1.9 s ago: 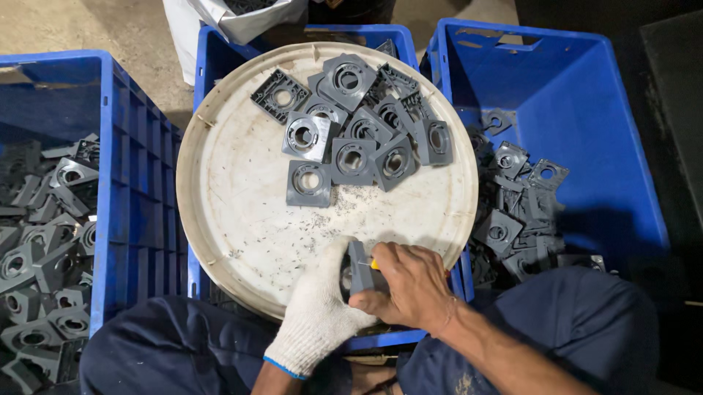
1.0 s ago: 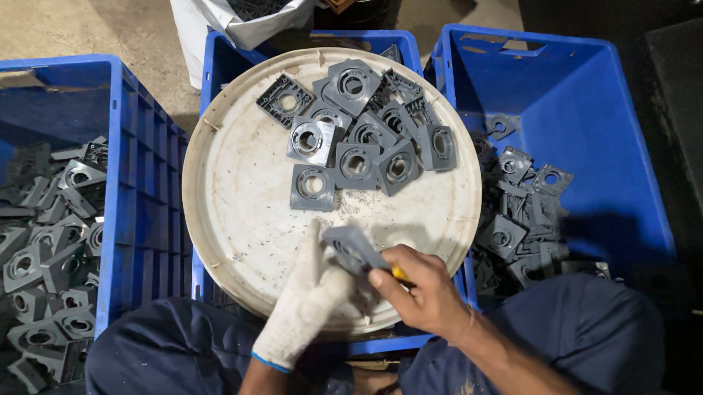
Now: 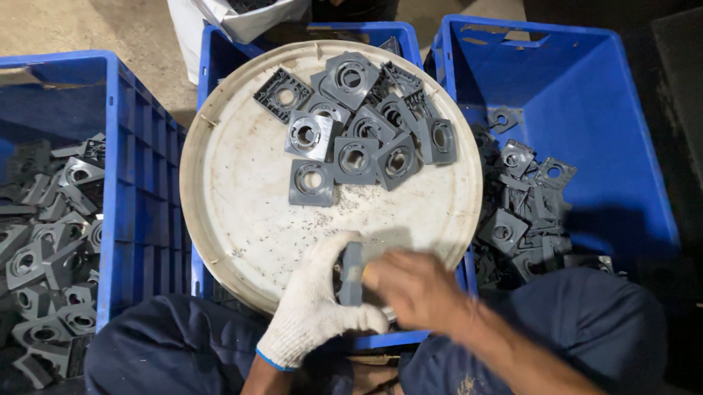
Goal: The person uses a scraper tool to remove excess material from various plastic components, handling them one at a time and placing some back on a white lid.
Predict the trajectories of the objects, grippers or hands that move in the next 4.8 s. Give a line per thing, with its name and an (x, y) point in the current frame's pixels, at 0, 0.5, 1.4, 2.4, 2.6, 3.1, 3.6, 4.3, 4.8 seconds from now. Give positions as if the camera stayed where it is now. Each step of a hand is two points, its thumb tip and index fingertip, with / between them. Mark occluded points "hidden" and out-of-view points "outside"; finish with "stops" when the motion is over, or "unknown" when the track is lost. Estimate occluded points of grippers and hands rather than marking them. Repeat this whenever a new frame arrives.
yellow-handled scraper knife: (370, 273) (371, 270) (368, 282) (378, 258) (374, 266) (373, 272) (369, 274) (407, 248) (398, 259)
gray square plastic part: (351, 273) (353, 278) (352, 280) (344, 272) (341, 275) (337, 278) (335, 279) hidden hidden
gray square plastic part: (349, 78) (349, 78) (349, 78) (349, 78) (349, 78) (349, 78) (349, 78) (349, 78) (383, 62)
left hand: (385, 327)/(354, 237) (384, 337)/(359, 241) (385, 346)/(371, 242) (326, 255)/(330, 237) (326, 255)/(331, 236) (321, 259)/(326, 235) (324, 257)/(327, 235) (197, 235)/(208, 212) (381, 82)/(365, 56)
right hand: (381, 276)/(367, 273) (374, 275)/(374, 270) (376, 287)/(371, 279) (370, 271)/(379, 256) (354, 312)/(379, 263) (352, 316)/(382, 270) (345, 318)/(376, 267) (390, 255)/(410, 259) (385, 268)/(399, 267)

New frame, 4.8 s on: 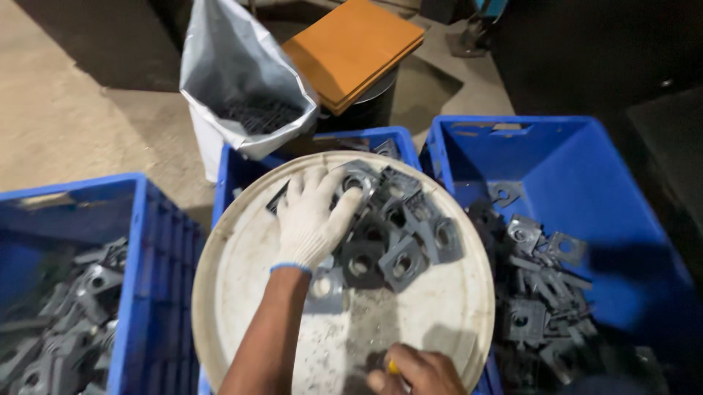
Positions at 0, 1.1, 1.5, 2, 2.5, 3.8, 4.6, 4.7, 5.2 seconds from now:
yellow-handled scraper knife: (392, 366) (427, 343) (412, 343) (410, 326) (407, 321) (418, 343) (383, 393) (378, 394) outside
gray square plastic part: hidden hidden hidden hidden hidden (319, 309) outside outside outside
gray ribbed square plastic part: (278, 202) (278, 202) (278, 202) (278, 202) (280, 212) (339, 252) stops
gray ribbed square plastic part: (400, 184) (400, 184) (408, 207) (383, 266) (366, 254) stops
gray square plastic part: (422, 208) (422, 208) (422, 208) (424, 276) (401, 278) stops
gray square plastic part: (400, 217) (389, 271) (384, 287) (379, 319) (375, 311) stops
gray square plastic part: (356, 184) hidden hidden hidden hidden hidden (320, 335) stops
left hand: (357, 198)/(341, 173) (372, 296)/(371, 285) (426, 219)/(420, 192) (376, 255)/(370, 245) (333, 248)/(317, 207) (328, 309)/(324, 308) outside/(337, 374) outside/(341, 372) outside/(344, 368)
right hand: (379, 378)/(394, 375) (413, 338)/(420, 350) (400, 336)/(410, 340) (397, 320)/(405, 332) (396, 317)/(404, 332) (392, 354)/(391, 332) outside/(377, 372) outside/(373, 377) outside/(376, 387)

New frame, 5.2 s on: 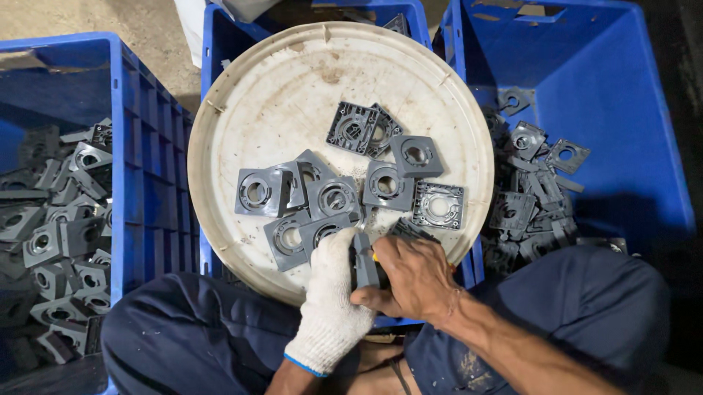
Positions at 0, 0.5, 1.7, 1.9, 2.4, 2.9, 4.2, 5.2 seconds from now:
yellow-handled scraper knife: (376, 256) (379, 252) (375, 274) (378, 265) (378, 316) (385, 241) (397, 266) (382, 261)
gray square plastic part: (365, 263) (362, 259) (354, 258) (354, 256) (342, 271) (337, 261) (357, 264) (351, 269)
left hand: (367, 285)/(353, 227) (370, 284)/(349, 226) (363, 278)/(339, 224) (366, 279)/(336, 219) (306, 259)/(336, 218) (369, 303)/(349, 223) (382, 325)/(351, 222) (334, 252)/(339, 231)
right hand: (349, 296)/(382, 251) (354, 291)/(383, 249) (353, 280)/(384, 273) (357, 276)/(380, 268) (354, 319)/(362, 292) (394, 245)/(387, 237) (370, 286)/(373, 273) (366, 308)/(398, 261)

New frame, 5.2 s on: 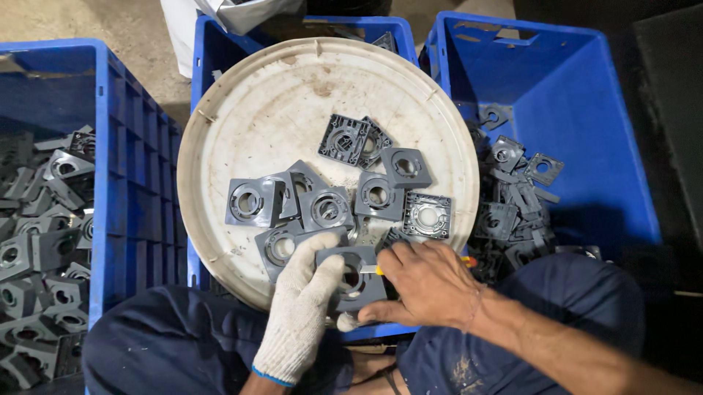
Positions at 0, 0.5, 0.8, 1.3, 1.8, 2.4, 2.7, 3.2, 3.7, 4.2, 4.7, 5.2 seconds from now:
yellow-handled scraper knife: (380, 270) (387, 282) (373, 308) (389, 276) (375, 307) (407, 252) (379, 260) (366, 268) (367, 266) (371, 276) (388, 311) (377, 255)
gray square plastic part: (350, 278) (32, 261) hidden hidden hidden hidden hidden hidden hidden hidden hidden hidden
gray square plastic part: hidden (364, 281) (360, 284) (356, 279) (358, 283) (351, 269) (341, 272) (355, 276) (356, 273) (345, 259) (331, 280) (345, 281)
left hand: (335, 261)/(337, 239) (209, 246)/(234, 214) (321, 267)/(311, 233) (377, 306)/(336, 229) (313, 256)/(299, 223) (372, 316)/(339, 225) (376, 308)/(345, 226) (363, 301)/(343, 238) (360, 295)/(342, 238) (354, 284)/(322, 227) (321, 282)/(337, 247) (387, 330)/(351, 237)
right hand: (364, 317)/(395, 270) (375, 296)/(383, 273) (385, 311)/(383, 303) (383, 283)/(375, 275) (378, 317)/(377, 300) (384, 255)/(377, 251) (371, 274)/(373, 255) (342, 312)/(378, 267) (347, 303)/(376, 267) (345, 295)/(377, 280) (366, 311)/(361, 282) (385, 256)/(382, 251)

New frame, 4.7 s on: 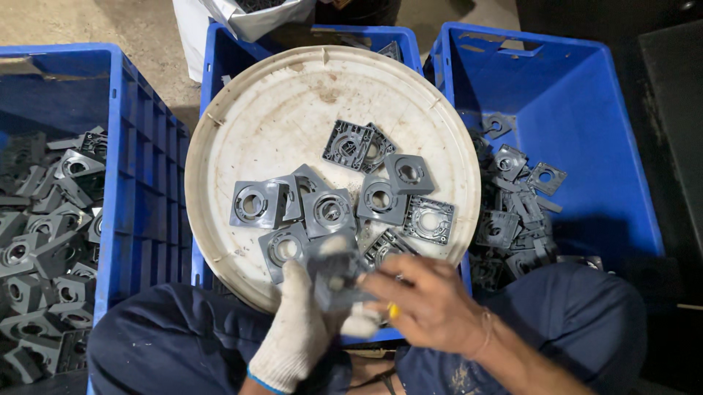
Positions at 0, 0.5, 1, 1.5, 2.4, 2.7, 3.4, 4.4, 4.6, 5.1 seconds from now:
yellow-handled scraper knife: (393, 311) (384, 256) (378, 256) (373, 266) (397, 260) (388, 269) (391, 271) (382, 265) (381, 269) (392, 263)
gray square plastic part: (338, 279) (352, 279) (351, 277) (358, 283) (351, 268) (354, 278) (83, 251) hidden hidden hidden
gray square plastic part: (390, 249) (390, 249) (390, 249) (390, 249) (390, 249) (390, 249) (390, 245) (371, 275) (374, 273) (360, 273)
left hand: (329, 280)/(346, 247) (392, 329)/(359, 238) (386, 340)/(354, 237) (389, 349)/(370, 243) (332, 257)/(335, 234) (340, 265)/(342, 243) (299, 247)/(294, 213) (376, 305)/(361, 232) (377, 308)/(359, 238) (394, 316)/(358, 237)
right hand: (372, 310)/(368, 282) (392, 257)/(389, 253) (389, 268)/(380, 260) (384, 274)/(380, 268) (386, 276)/(392, 245) (370, 318)/(395, 263) (391, 286)/(405, 268) (358, 317)/(386, 259) (354, 312)/(392, 269) (395, 273)/(390, 267)

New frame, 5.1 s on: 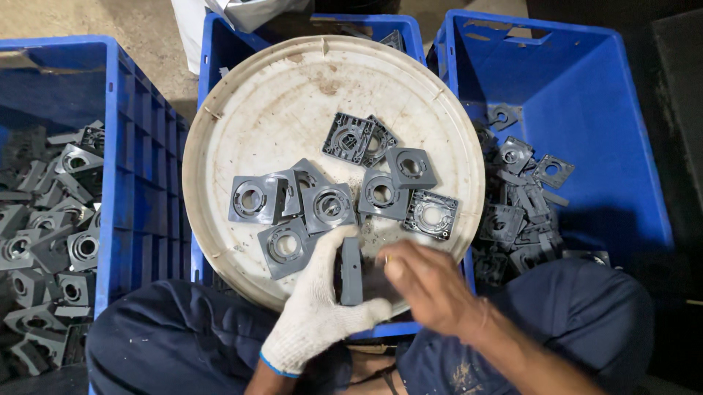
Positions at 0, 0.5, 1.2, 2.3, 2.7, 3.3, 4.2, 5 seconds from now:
yellow-handled scraper knife: (387, 259) (371, 305) (380, 280) (407, 263) (380, 261) (383, 267) (381, 263) (384, 271)
gray square plastic part: (351, 271) (352, 277) (352, 279) (348, 271) (367, 276) (372, 273) (369, 270) (358, 257)
left hand: (388, 313)/(353, 233) (390, 337)/(355, 234) (385, 347)/(361, 236) (387, 298)/(349, 230) (384, 313)/(358, 231) (378, 304)/(358, 239) (378, 299)/(354, 238) (372, 287)/(335, 220)
right hand: (389, 269)/(385, 263) (391, 311)/(377, 294) (389, 288)/(379, 275) (387, 263)/(389, 262) (362, 309)/(384, 252) (361, 310)/(394, 269) (357, 304)/(389, 263) (359, 292)/(389, 276)

